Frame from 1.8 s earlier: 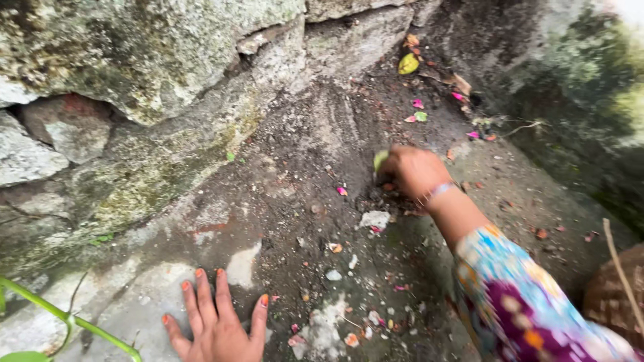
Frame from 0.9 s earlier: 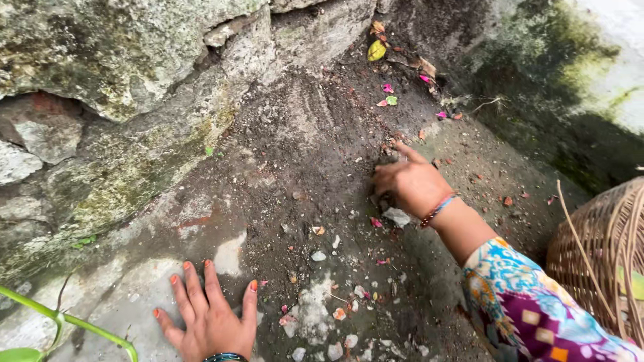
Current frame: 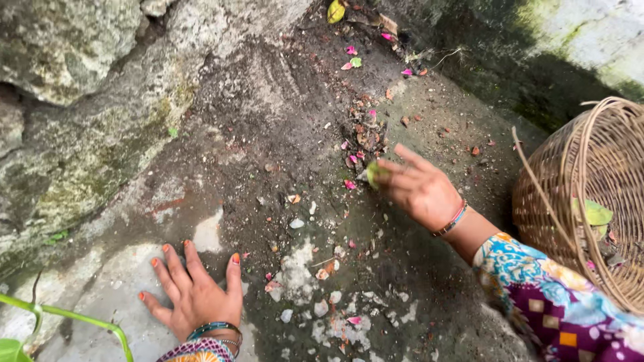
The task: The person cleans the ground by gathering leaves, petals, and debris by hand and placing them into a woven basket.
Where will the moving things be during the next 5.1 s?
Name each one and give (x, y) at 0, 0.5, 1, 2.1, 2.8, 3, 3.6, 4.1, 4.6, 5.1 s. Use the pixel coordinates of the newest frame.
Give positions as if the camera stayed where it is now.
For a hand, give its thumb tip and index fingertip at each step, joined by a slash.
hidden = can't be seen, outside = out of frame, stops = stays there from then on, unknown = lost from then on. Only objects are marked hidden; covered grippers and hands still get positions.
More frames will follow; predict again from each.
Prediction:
round green leaf: (374, 174) hidden hidden (374, 162) (329, 188) (333, 178) (357, 66) outside outside (401, 19)
left hand: (234, 260)/(184, 243) (236, 261)/(188, 243) (238, 262)/(190, 242) (372, 152)/(376, 135) (323, 181)/(324, 174) (329, 170)/(328, 161) (353, 59)/(352, 42) outside outside (398, 32)/(402, 31)
right hand: (392, 199)/(379, 195) (331, 209)/(323, 208) (349, 179)/(337, 172) (392, 165)/(392, 152) (500, 38)/outside (525, 44)/outside (536, 22)/outside (554, 10)/outside (541, 9)/outside (543, 9)/outside

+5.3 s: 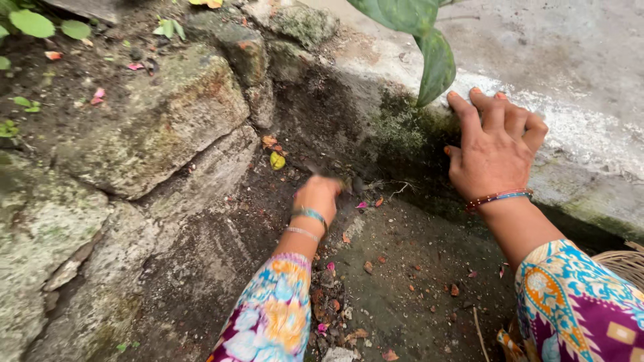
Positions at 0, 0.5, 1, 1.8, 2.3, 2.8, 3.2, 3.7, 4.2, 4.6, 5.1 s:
round green leaf: (323, 169) (308, 182) (314, 195) (325, 216) (368, 193) (328, 270) (380, 241) (301, 256) outside stops
woven basket: (619, 269) (619, 269) (619, 269) (619, 269) (619, 269) (619, 269) (619, 269) (619, 269) (619, 269) outside outside
left hand: (327, 193)/(340, 187) (300, 180)/(304, 178) (372, 212)/(374, 207) (317, 231)/(327, 224) (353, 203)/(360, 200) (316, 274)/(327, 271) (363, 251)/(369, 250) (291, 268)/(303, 262) outside outside outside
right hand: (451, 151)/(455, 98) (448, 146)/(454, 96) (447, 148)/(452, 102) (451, 145)/(453, 102) (453, 145)/(456, 104) (451, 146)/(454, 105) (450, 146)/(454, 106) (448, 145)/(454, 102) (386, 215)/(407, 199) outside outside

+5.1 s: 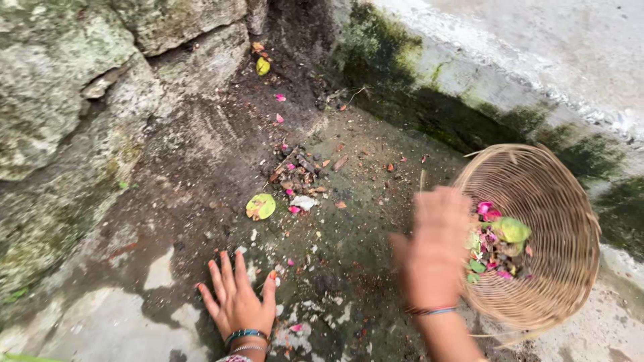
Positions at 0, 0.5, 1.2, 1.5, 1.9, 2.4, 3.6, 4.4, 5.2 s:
round green leaf: (261, 206) (261, 206) (261, 206) (261, 206) (261, 206) (261, 206) (261, 206) hidden (263, 167)
woven basket: (525, 236) (525, 236) (523, 222) (457, 174) (429, 165) stops
clump of dry leaves, twigs and petals: (299, 173) (299, 173) (299, 173) (299, 173) (296, 182) (317, 153) (414, 173) stops
right hand: (394, 236)/(416, 197) (373, 152)/(400, 145) (436, 215)/(471, 194) (381, 209)/(393, 180) (297, 208)/(272, 158) (319, 161)/(312, 152) (286, 214)/(322, 178) (273, 189)/(263, 172) (257, 171)/(263, 154)

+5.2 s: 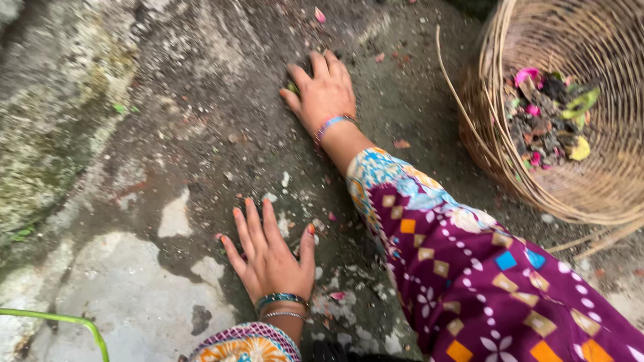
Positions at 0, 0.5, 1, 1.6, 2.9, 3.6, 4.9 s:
round green leaf: (293, 87) (359, 49) (437, 66) (538, 88) stops
left hand: (308, 231)/(262, 200) (308, 225)/(259, 196) (306, 225)/(257, 196) (294, 224)/(261, 195) (290, 221)/(258, 192) (295, 223)/(260, 188) (294, 215)/(260, 187)
right hand: (285, 93)/(294, 67) (343, 43)/(356, 50) (576, 44)/(604, 42) (337, 218)/(331, 209) (510, 98)/(558, 0) (342, 42)/(387, 7) (351, 134)/(338, 124)

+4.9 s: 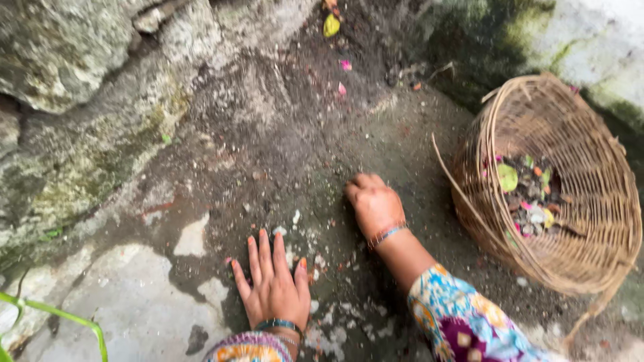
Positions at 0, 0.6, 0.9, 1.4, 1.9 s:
left hand: (301, 263)/(275, 234) (298, 274)/(271, 243) (298, 276)/(265, 245) (237, 243)/(204, 210) (237, 233)/(213, 207)
right hand: (356, 199)/(346, 189) (562, 171)/(553, 158) (541, 199)/(521, 149) (327, 198)/(361, 165) (349, 216)/(343, 206)

